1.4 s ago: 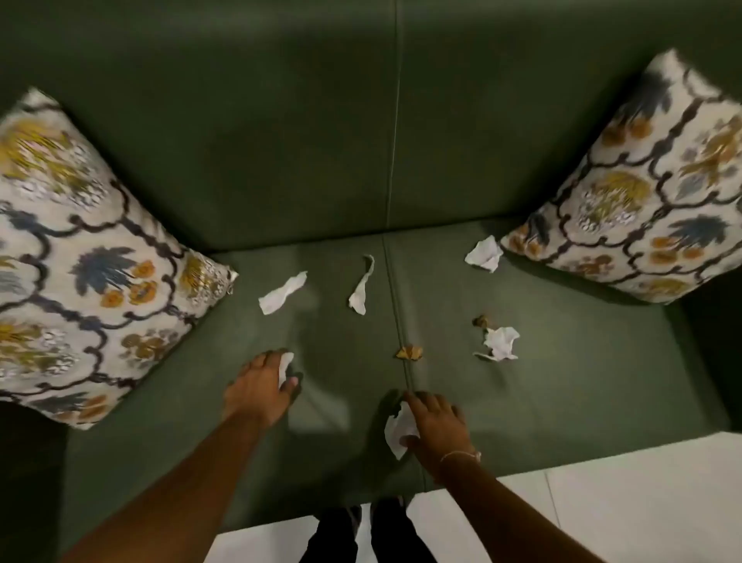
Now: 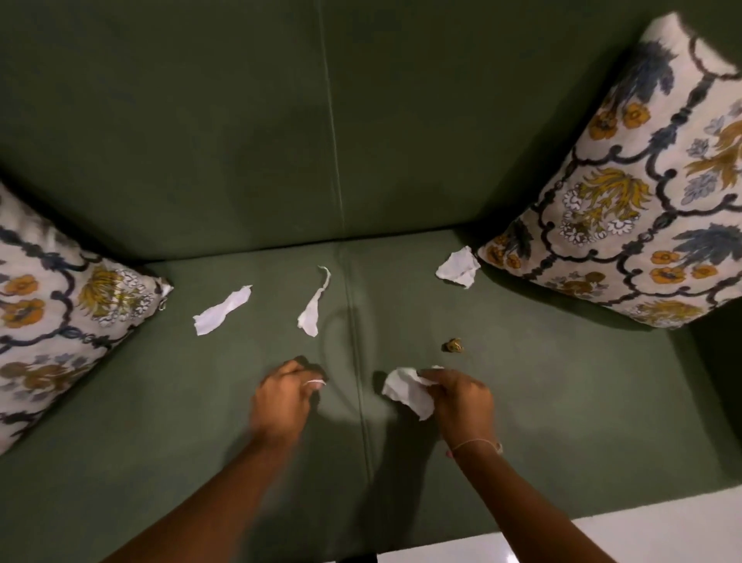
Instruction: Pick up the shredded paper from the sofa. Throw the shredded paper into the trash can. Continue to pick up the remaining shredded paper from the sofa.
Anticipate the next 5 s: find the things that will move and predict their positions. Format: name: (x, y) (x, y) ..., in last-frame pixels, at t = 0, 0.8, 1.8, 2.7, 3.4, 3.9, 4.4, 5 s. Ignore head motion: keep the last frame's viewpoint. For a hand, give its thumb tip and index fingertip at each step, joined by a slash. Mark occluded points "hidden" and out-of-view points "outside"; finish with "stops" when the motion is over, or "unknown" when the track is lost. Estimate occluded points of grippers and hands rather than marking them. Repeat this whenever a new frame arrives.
small white paper scrap: (315, 382) (116, 484) outside hidden hidden hidden hidden hidden
large white paper piece: (407, 391) (269, 364) outside hidden hidden hidden hidden hidden
thin twisted paper strip: (312, 309) (291, 322) hidden hidden hidden hidden hidden hidden
long white paper strip: (221, 310) (221, 310) (221, 310) (221, 310) (240, 297) (279, 283) (267, 326) outside
crumpled white paper: (458, 267) (458, 267) (458, 267) (458, 267) (458, 267) (453, 267) (411, 319) (121, 544)
small brown scrap: (453, 345) (453, 345) (453, 345) (453, 345) (447, 353) (433, 272) (402, 300) (107, 512)
left hand: (315, 385)/(322, 382) (124, 483)/(129, 478) outside (47, 530)/(59, 497) (236, 314)/(229, 298) (270, 286)/(269, 285) (261, 331)/(260, 330) outside
right hand: (427, 389)/(421, 373) (284, 347)/(276, 347) outside (224, 469)/(235, 432) (446, 367)/(451, 331) (443, 278)/(440, 268) (402, 304)/(402, 300) (101, 516)/(107, 526)

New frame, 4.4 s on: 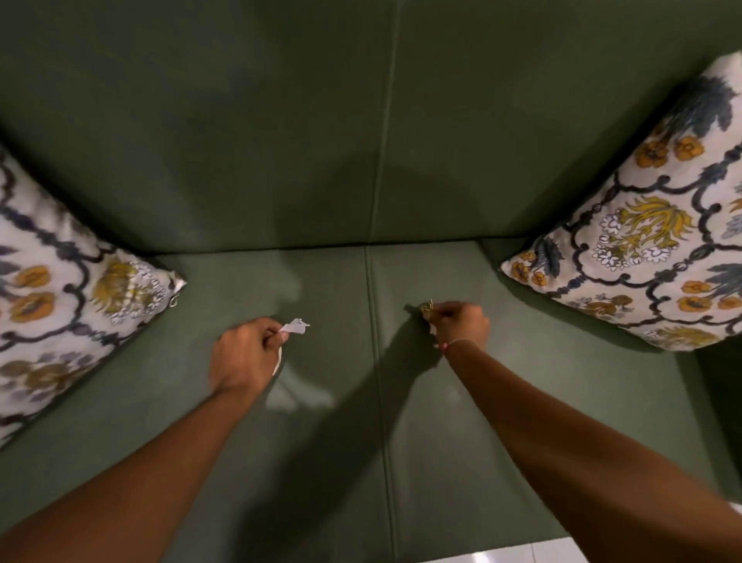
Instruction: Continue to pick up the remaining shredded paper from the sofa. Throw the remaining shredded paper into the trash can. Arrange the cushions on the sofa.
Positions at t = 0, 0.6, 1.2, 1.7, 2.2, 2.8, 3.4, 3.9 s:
long white paper strip: (291, 329) outside outside hidden hidden hidden hidden hidden
crumpled white paper: (434, 329) (129, 552) outside hidden hidden hidden hidden hidden
small brown scrap: (427, 309) (115, 517) outside hidden hidden hidden hidden hidden
floral patterned cushion: (52, 296) (52, 296) (52, 296) (52, 296) outside outside (113, 214) (215, 218)
left hand: (284, 333)/(282, 332) outside outside outside outside outside (88, 339)/(94, 314) (463, 303)/(457, 257)
right hand: (426, 313)/(427, 309) (104, 525)/(108, 535) outside outside (1, 346)/(35, 284) (81, 314)/(136, 244) (228, 302)/(292, 247) (571, 312)/(625, 294)

